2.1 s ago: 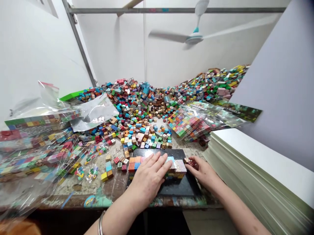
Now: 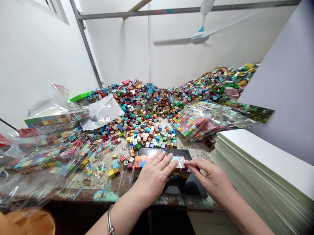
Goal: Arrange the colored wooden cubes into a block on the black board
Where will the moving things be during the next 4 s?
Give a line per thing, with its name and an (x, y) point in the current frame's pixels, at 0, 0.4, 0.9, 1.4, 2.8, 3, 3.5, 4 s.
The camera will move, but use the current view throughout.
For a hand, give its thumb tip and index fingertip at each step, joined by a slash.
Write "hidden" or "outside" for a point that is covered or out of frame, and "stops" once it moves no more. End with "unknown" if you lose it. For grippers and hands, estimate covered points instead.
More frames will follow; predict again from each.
black and yellow patterned cubes: hidden (175, 144) (171, 141) (196, 158) (190, 164) stops
left hand: (169, 175)/(178, 161) (169, 176)/(177, 161) (170, 174)/(178, 161) (168, 175)/(178, 161) (168, 175)/(178, 161) (168, 174)/(178, 161) (168, 176)/(178, 161) (146, 171)/(138, 150)
right hand: (191, 166)/(185, 166) (176, 145)/(174, 143) (173, 143)/(173, 143) (202, 161)/(200, 159) (194, 162)/(186, 156) (193, 170)/(188, 154) (189, 170)/(186, 152) (183, 180)/(190, 157)

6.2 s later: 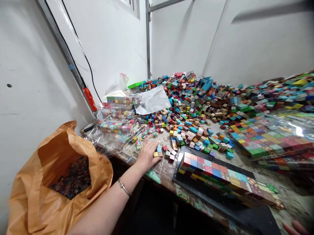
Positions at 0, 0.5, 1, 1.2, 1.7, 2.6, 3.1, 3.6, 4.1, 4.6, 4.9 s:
yellow, blue and brown cube cluster: (158, 152) (157, 154) (176, 162) (199, 172) (203, 160) (197, 159) stops
left hand: (161, 158)/(160, 144) (160, 159)/(158, 144) (181, 170)/(173, 148) (202, 178)/(196, 151) (216, 175)/(200, 145) (183, 161)/(191, 149) (182, 161)/(190, 149) (183, 160)/(189, 148) (161, 162)/(169, 151) (158, 163)/(167, 155) (158, 165)/(167, 155)

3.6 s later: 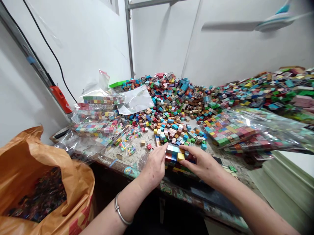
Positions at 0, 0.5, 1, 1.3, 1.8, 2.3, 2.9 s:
beige cubes: hidden hidden hidden hidden hidden (161, 128) (185, 127)
left hand: (165, 155)/(169, 144) (145, 161)/(153, 149) (143, 162)/(151, 153) (142, 164)/(151, 153) (144, 163)/(152, 154) (144, 162)/(152, 156) (143, 163)/(152, 157)
right hand: (182, 159)/(178, 147) (187, 143)/(185, 138) (175, 132)/(172, 133) (166, 131)/(164, 131) (157, 133)/(158, 128) (160, 132)/(162, 129) (185, 123)/(185, 129)

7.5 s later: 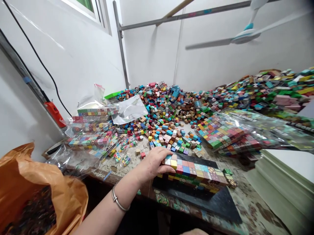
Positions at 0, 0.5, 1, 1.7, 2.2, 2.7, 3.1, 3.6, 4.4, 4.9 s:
tan and pink cubes: hidden hidden hidden (166, 138) (173, 143) (185, 152) (185, 162) (185, 162) stops
black lattice-patterned cubes: (232, 183) (232, 183) hidden hidden hidden hidden hidden hidden (228, 173) (232, 173)
left hand: (177, 174)/(175, 155) (178, 173)/(181, 157) (143, 165)/(144, 152) (138, 174)/(140, 166) (136, 174)/(140, 166) (150, 170)/(150, 154) (178, 176)/(179, 158) (176, 175)/(182, 161) (173, 172)/(183, 162) (173, 170)/(183, 162)

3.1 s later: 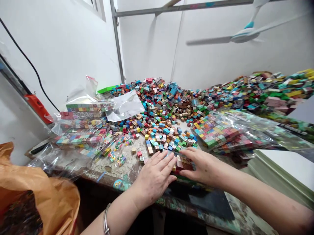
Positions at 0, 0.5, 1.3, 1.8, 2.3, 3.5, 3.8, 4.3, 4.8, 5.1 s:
black lattice-patterned cubes: hidden hidden (221, 171) (225, 171) (233, 163) (198, 167) stops
green cube: (222, 171) (222, 171) (222, 175) (223, 172) (238, 184) (244, 202) (238, 194) (226, 178) stops
left hand: (176, 177)/(178, 159) (174, 176)/(181, 162) (171, 173)/(181, 163) (171, 172)/(181, 163) (170, 171)/(181, 164) (170, 171)/(181, 163) (170, 171)/(181, 163) (173, 173)/(180, 163) (173, 171)/(179, 162) (172, 171)/(179, 163)
right hand: (182, 169)/(183, 163) (186, 169)/(182, 158) (221, 174)/(220, 165) (223, 173)/(222, 167) (231, 167)/(229, 159) (240, 202)/(236, 190) (234, 193)/(231, 188) (193, 141)/(190, 140) (165, 132)/(167, 131) (168, 135)/(169, 131)

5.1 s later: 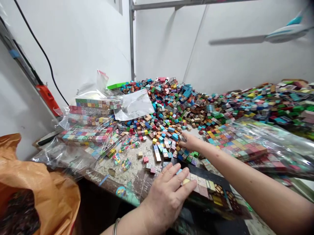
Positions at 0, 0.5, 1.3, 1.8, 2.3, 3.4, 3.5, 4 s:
brown and white cubes: (183, 138) (222, 169) (228, 197) (229, 194) (234, 199) (230, 195) stops
left hand: (187, 191)/(196, 183) (187, 192)/(198, 184) (188, 193)/(200, 185) (195, 204)/(202, 182) (218, 220)/(224, 190) (213, 206)/(222, 192) (212, 205)/(222, 192) (210, 203)/(222, 193)
right hand: (179, 142)/(180, 137) (226, 181)/(215, 161) (232, 206)/(223, 189) (225, 204)/(221, 180) (229, 204)/(226, 189) (208, 169)/(203, 160) (208, 168)/(204, 160) (215, 162)/(218, 161)

